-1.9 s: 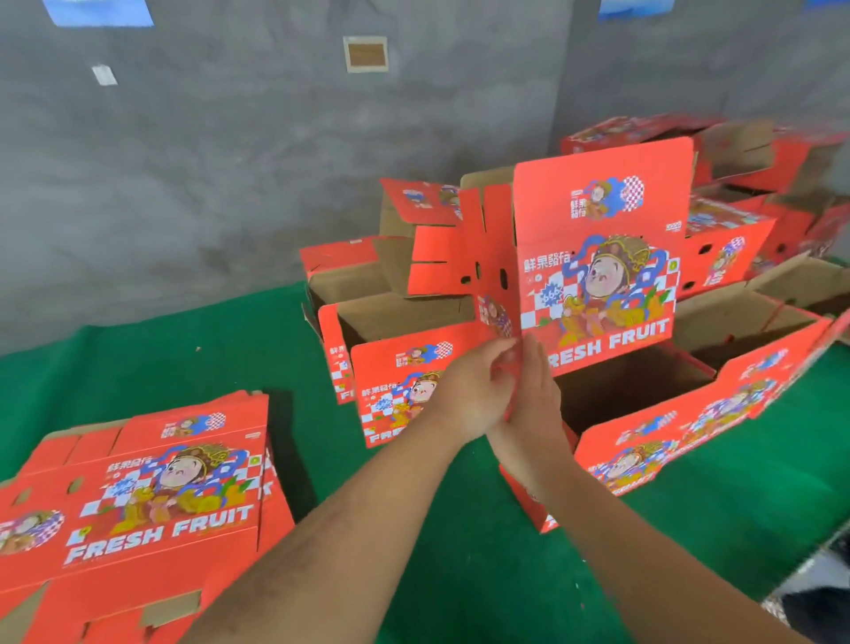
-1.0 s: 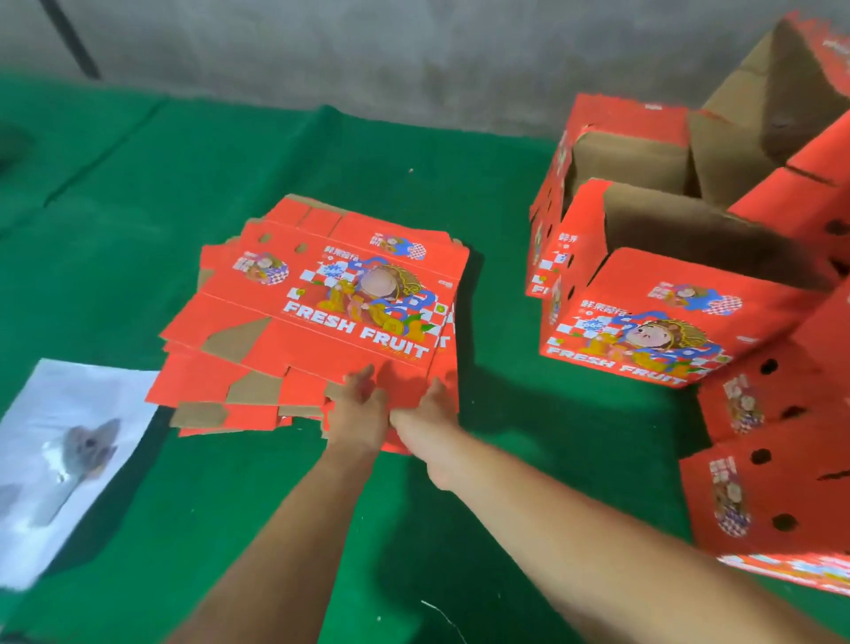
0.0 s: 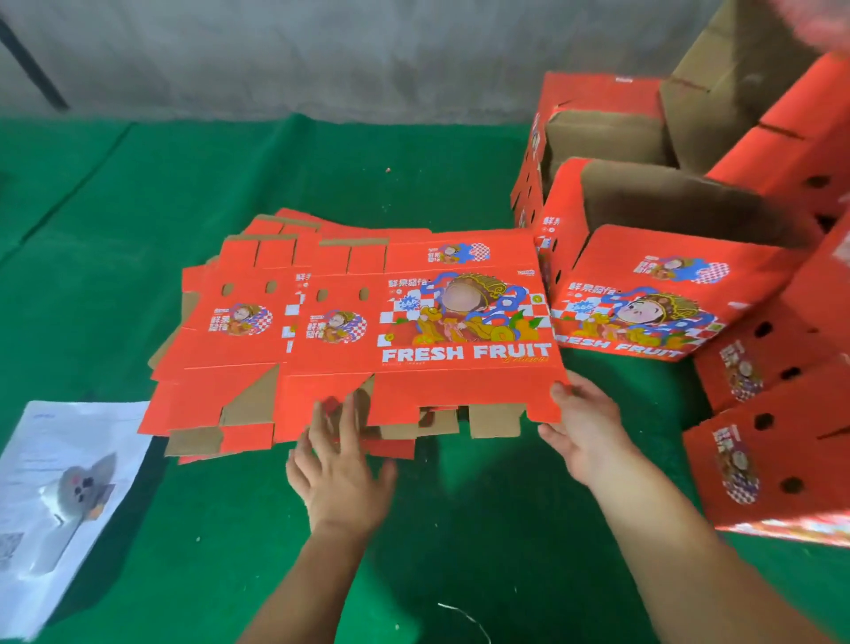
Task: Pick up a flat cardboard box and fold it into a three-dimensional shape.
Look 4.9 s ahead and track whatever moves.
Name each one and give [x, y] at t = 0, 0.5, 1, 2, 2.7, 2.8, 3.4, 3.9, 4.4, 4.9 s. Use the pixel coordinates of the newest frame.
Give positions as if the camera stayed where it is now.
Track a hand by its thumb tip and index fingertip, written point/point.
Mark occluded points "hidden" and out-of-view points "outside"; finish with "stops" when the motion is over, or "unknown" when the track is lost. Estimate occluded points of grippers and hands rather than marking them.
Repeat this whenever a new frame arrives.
red Fresh Fruit cardboard box: [418, 332] [441, 327] [481, 362] [556, 339] [563, 353] [565, 353] [585, 341] [580, 365] [623, 380] [584, 407]
left hand: [393, 464]/[346, 396] [456, 481]/[429, 444] [421, 434]/[448, 355] [512, 393]/[478, 342] [612, 445]/[591, 416] [611, 440]/[624, 433] [688, 377]/[588, 343] [538, 258]/[516, 239] [570, 400]/[523, 344] [529, 437]/[503, 404]
right hand: [554, 385]/[552, 371] [568, 402]/[570, 373] [661, 369]/[674, 336] [676, 510]/[672, 392] [671, 441]/[691, 370] [657, 469]/[695, 372] [650, 433]/[653, 433] [651, 441]/[651, 425] [716, 425]/[738, 374] [747, 406]/[697, 411]

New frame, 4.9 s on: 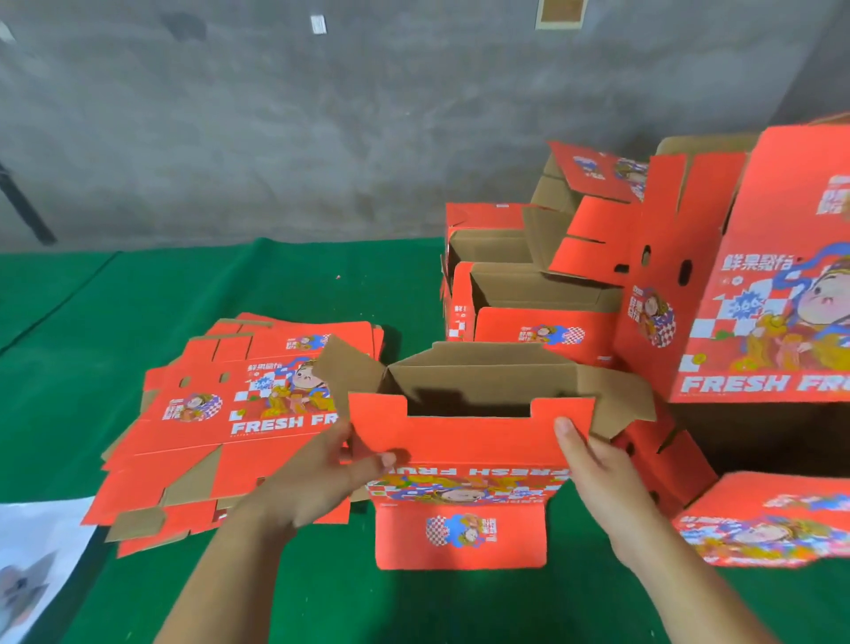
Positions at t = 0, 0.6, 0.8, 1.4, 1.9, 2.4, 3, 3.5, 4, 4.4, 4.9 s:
red Fresh Fruit cardboard box: [471, 445] [469, 458] [461, 459] [461, 462] [503, 448] [506, 455] [494, 426] [490, 449] [501, 475] [501, 487] [500, 492]
left hand: [400, 456]/[392, 439] [387, 451]/[359, 414] [383, 458]/[354, 408] [373, 470]/[319, 391] [445, 472]/[449, 438] [451, 433]/[445, 382] [450, 406]/[422, 342] [439, 425]/[420, 398] [442, 432]/[435, 423] [451, 460]/[432, 420] [424, 440]/[385, 422]
right hand: [558, 418]/[536, 430] [556, 484]/[591, 429] [505, 482]/[502, 430] [465, 448]/[494, 375] [476, 458]/[498, 392] [576, 455]/[639, 423] [545, 459]/[552, 429] [557, 427]/[558, 424] [593, 426]/[594, 423] [571, 477]/[628, 449] [549, 465]/[609, 467]

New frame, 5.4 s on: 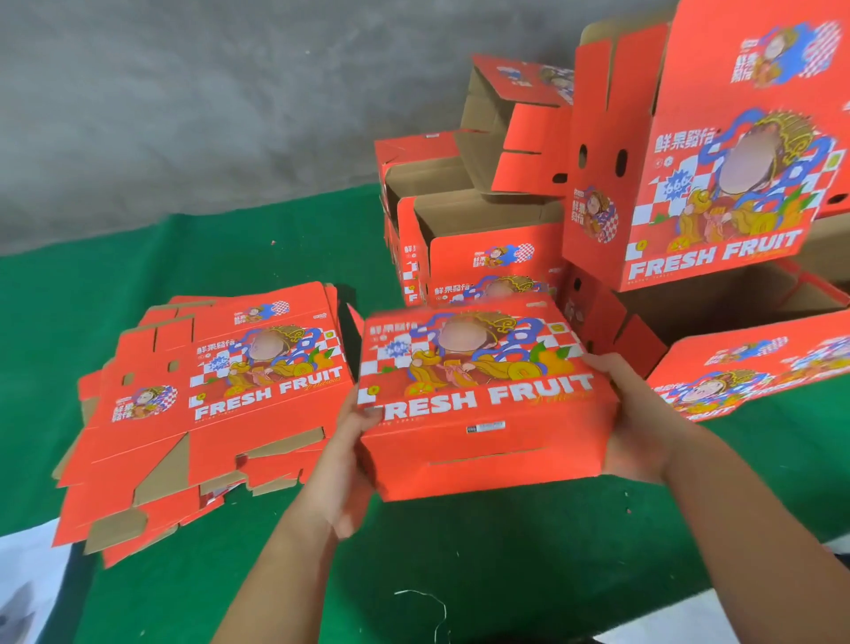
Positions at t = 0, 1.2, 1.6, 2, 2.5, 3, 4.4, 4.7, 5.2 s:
red Fresh Fruit cardboard box: [481, 398] [557, 443] [609, 461] [608, 459] [605, 428] [624, 455] outside outside outside
left hand: [385, 415]/[390, 387] [437, 439]/[460, 439] [510, 473]/[506, 475] [495, 464]/[483, 460] [479, 413]/[443, 364] [475, 431]/[489, 412] [773, 379]/[681, 372] [732, 401]/[694, 397] [720, 412]/[733, 440]
right hand: [566, 362]/[534, 376] [649, 523]/[664, 478] [698, 534]/[716, 514] [682, 528]/[660, 519] [640, 489]/[643, 484] [655, 515]/[664, 414] [719, 495]/[704, 500] [760, 479]/[720, 458] [774, 477]/[740, 462]

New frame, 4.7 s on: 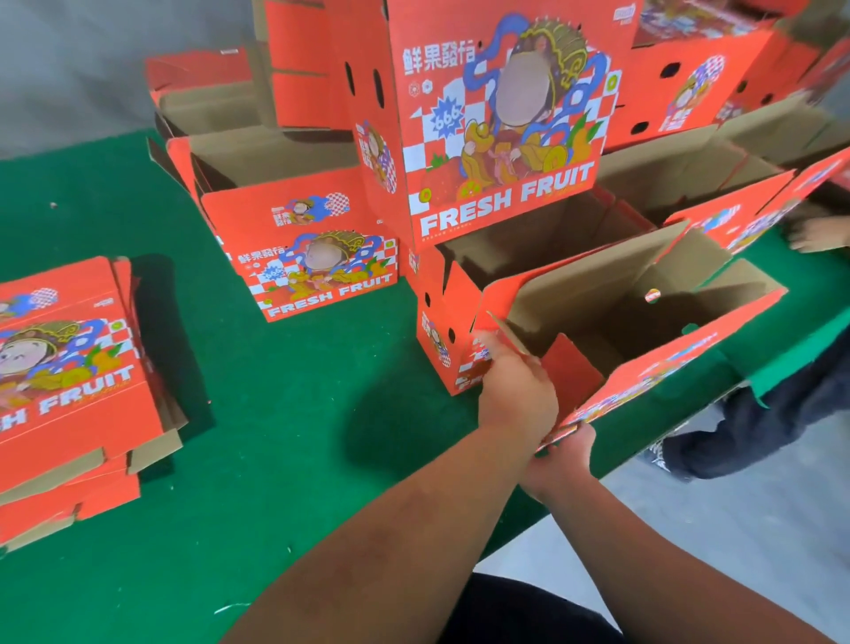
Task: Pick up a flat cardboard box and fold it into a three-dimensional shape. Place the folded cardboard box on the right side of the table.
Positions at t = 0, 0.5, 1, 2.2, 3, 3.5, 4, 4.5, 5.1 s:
red Fresh Fruit cardboard box: [624, 339] [641, 329] [602, 340] stops
red Fresh Fruit cardboard box: [53, 378] [53, 378] [53, 378] outside [77, 356] [55, 285] [142, 276] [202, 318] [217, 338]
left hand: [536, 353]/[510, 349] [526, 365]/[536, 392] [487, 372]/[493, 374] [111, 462]/[94, 418] [114, 413]/[108, 397] [66, 360]/[102, 351] [98, 339]/[97, 306] [166, 362]/[125, 316] outside
right hand: [572, 417]/[544, 401] [582, 415]/[557, 404] [593, 364]/[573, 367] [137, 410]/[156, 421] [221, 296]/[211, 302] [148, 433]/[146, 351] [283, 305]/[233, 250] [249, 335]/[223, 312] [341, 345]/[273, 332]

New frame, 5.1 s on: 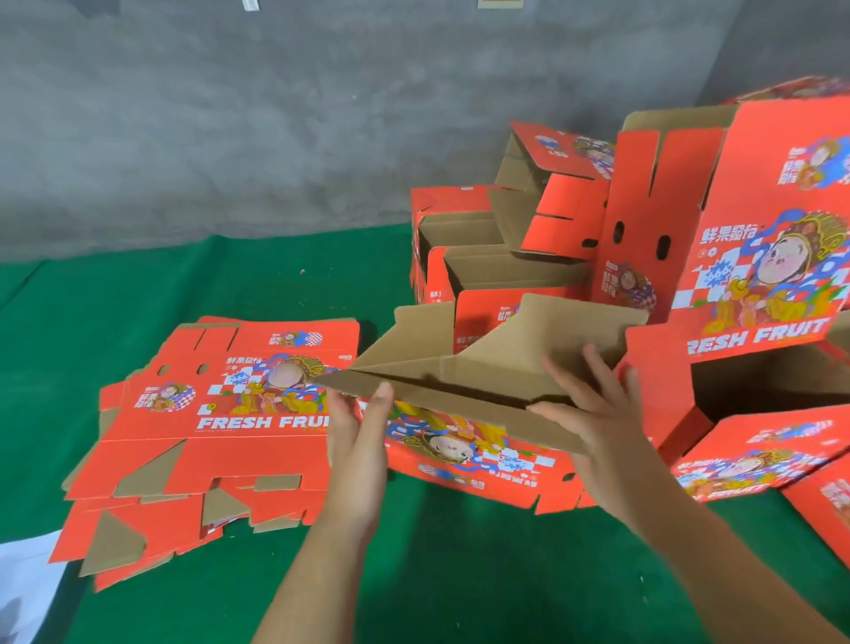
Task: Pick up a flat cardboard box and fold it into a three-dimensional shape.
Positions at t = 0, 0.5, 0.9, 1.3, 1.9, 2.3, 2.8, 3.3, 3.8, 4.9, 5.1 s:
red Fresh Fruit cardboard box: [491, 405] [498, 400] [487, 403] [474, 375] [489, 408] [498, 407] [515, 415] [507, 421] [511, 419] [473, 428] [471, 439]
left hand: [391, 384]/[362, 353] [407, 430]/[372, 376] [421, 432]/[364, 356] [412, 427]/[384, 360] [419, 415]/[413, 415] [407, 390]/[410, 419] [416, 405]/[412, 397] unknown
right hand: [584, 436]/[533, 411] [576, 415]/[557, 368] [547, 405]/[544, 397] [559, 411]/[553, 386] [587, 395]/[587, 395] [580, 391]/[581, 396] [605, 396]/[580, 389] [582, 407]/[646, 343] [583, 421]/[569, 376] [498, 404]/[516, 360] [493, 410]/[517, 364]

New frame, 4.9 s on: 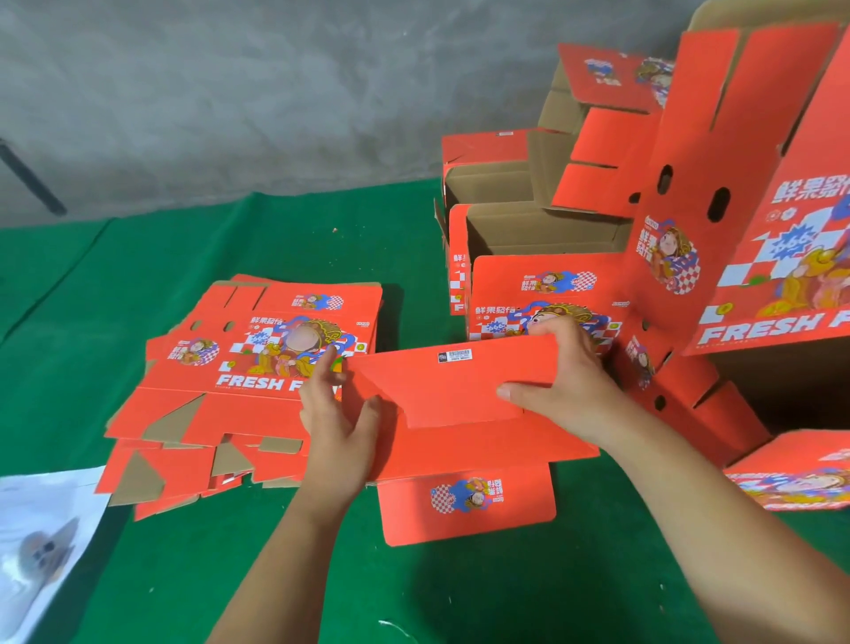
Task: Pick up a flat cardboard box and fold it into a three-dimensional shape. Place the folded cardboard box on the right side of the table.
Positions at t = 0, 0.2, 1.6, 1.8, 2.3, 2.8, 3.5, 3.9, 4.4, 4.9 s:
red Fresh Fruit cardboard box: [462, 418] [464, 428] [566, 523] [588, 517] outside outside outside hidden hidden hidden
red Fresh Fruit cardboard box: [250, 365] [250, 365] [250, 365] [250, 365] [250, 365] [250, 365] [250, 365] [250, 365] [274, 374] [316, 385]
left hand: [375, 399]/[338, 347] [377, 399]/[349, 364] [399, 426]/[441, 420] [443, 427]/[481, 428] [642, 550]/[666, 508] [747, 520]/[759, 484] [557, 454]/[557, 444] [423, 429]/[430, 407] [376, 445]/[355, 413] [399, 461]/[401, 413]
right hand: [500, 390]/[527, 341] [499, 394]/[533, 344] [644, 571]/[676, 507] [702, 613]/[727, 545] outside [819, 593]/outside [585, 465]/[611, 478] [426, 412]/[418, 406] [351, 413]/[356, 409] [433, 420]/[433, 425]

